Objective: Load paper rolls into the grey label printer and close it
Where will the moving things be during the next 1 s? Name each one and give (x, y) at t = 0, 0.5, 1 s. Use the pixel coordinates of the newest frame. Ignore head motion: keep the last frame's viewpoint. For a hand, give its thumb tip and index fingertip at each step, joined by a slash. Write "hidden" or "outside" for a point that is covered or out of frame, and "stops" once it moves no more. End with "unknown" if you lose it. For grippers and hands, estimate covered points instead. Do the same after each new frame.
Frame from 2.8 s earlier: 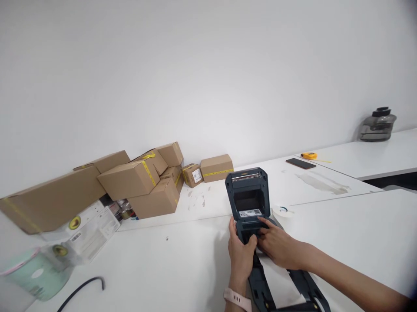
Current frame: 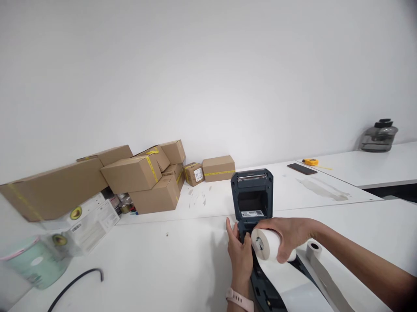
left hand: (246, 233)/(226, 219) (245, 233)/(227, 219) (249, 234)/(248, 228)
right hand: (283, 265)/(256, 237) (272, 270)/(253, 241) (260, 203)/(258, 203)

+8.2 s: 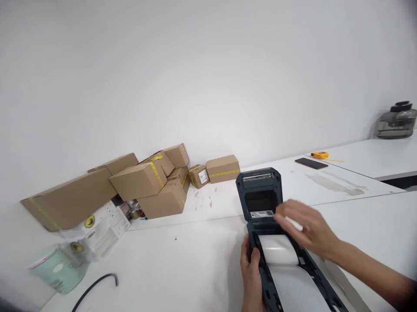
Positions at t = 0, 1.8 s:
large wide paper roll: (278, 250) (316, 197)
left hand: (257, 246)/(249, 234) (254, 237)/(242, 228)
right hand: (276, 216)/(273, 219) (321, 193)/(319, 181)

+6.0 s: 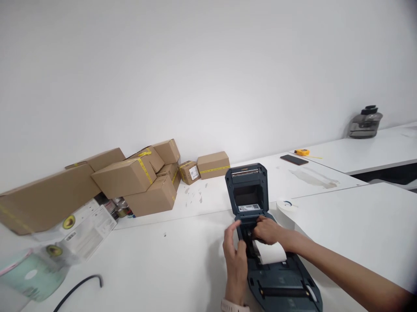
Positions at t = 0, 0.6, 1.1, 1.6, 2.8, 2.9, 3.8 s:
grey label printer: (265, 243) (271, 248) (279, 256) (273, 258) (272, 261) (272, 261) (278, 275)
left hand: (245, 243)/(240, 225) (274, 288)/(284, 292) unknown
right hand: (258, 239)/(260, 244) (261, 172)/(255, 165) (285, 210)/(276, 216) (311, 301)/(290, 282) (300, 295)/(281, 267) (291, 288)/(277, 266) (312, 244)/(289, 212)

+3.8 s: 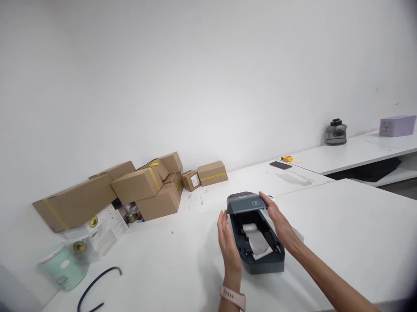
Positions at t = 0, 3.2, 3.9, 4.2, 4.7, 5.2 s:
grey label printer: (254, 234) (249, 223) stops
left hand: (225, 224)/(222, 212) (236, 213)/(228, 207) (234, 214)/(237, 213) (235, 214)/(236, 213) (241, 219)/(237, 212) (232, 214)/(225, 210)

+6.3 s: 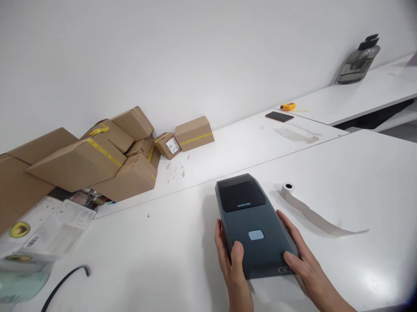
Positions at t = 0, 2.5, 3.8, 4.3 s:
left hand: (233, 238)/(217, 221) (229, 286)/(224, 266) (232, 266)/(217, 242) (206, 199)/(203, 192)
right hand: (283, 244)/(279, 213) (269, 253)/(255, 240) (301, 243)/(282, 213) (259, 155)/(242, 138)

